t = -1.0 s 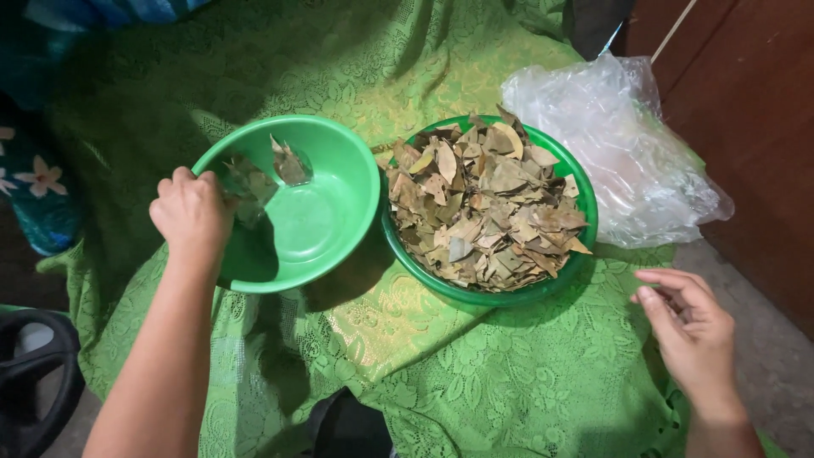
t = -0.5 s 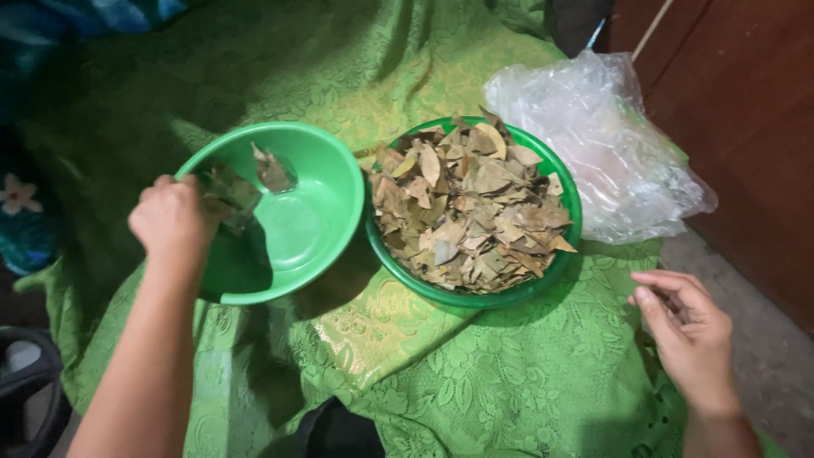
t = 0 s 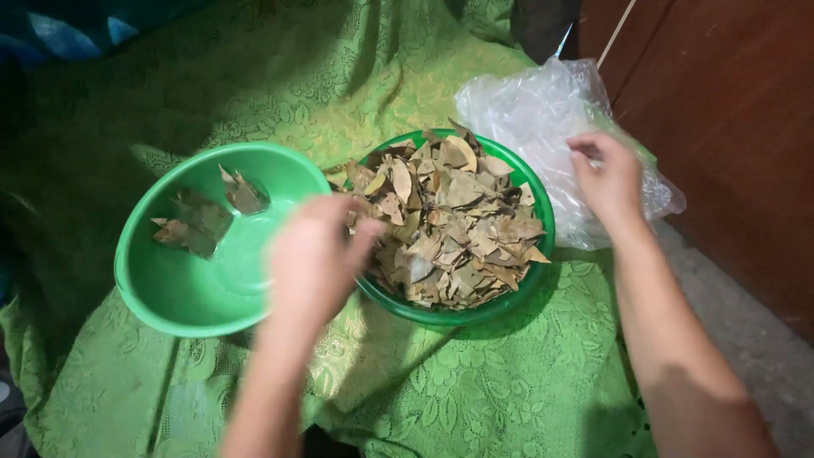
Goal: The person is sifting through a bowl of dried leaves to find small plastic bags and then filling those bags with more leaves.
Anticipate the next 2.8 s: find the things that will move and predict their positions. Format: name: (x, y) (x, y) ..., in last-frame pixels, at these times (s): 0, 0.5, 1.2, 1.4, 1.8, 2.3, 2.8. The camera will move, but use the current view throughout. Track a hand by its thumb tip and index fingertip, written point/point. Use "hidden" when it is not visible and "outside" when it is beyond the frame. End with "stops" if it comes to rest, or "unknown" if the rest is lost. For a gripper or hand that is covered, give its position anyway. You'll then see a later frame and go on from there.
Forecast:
small clear plastic bag: hidden hidden (404, 204) (418, 217) (424, 216) (433, 222) (406, 219)
left hand: (380, 230)/(359, 212) (456, 267)/(433, 238) (416, 208)/(408, 199) (425, 213)/(419, 208) (427, 215)/(426, 205) (418, 219)/(405, 203) (390, 208)/(394, 208)
right hand: (573, 157)/(570, 140) (552, 155)/(552, 139) (523, 152)/(518, 158) (542, 161)/(559, 144) (428, 241)/(423, 204) (460, 214)/(459, 189) (470, 169)/(474, 148)

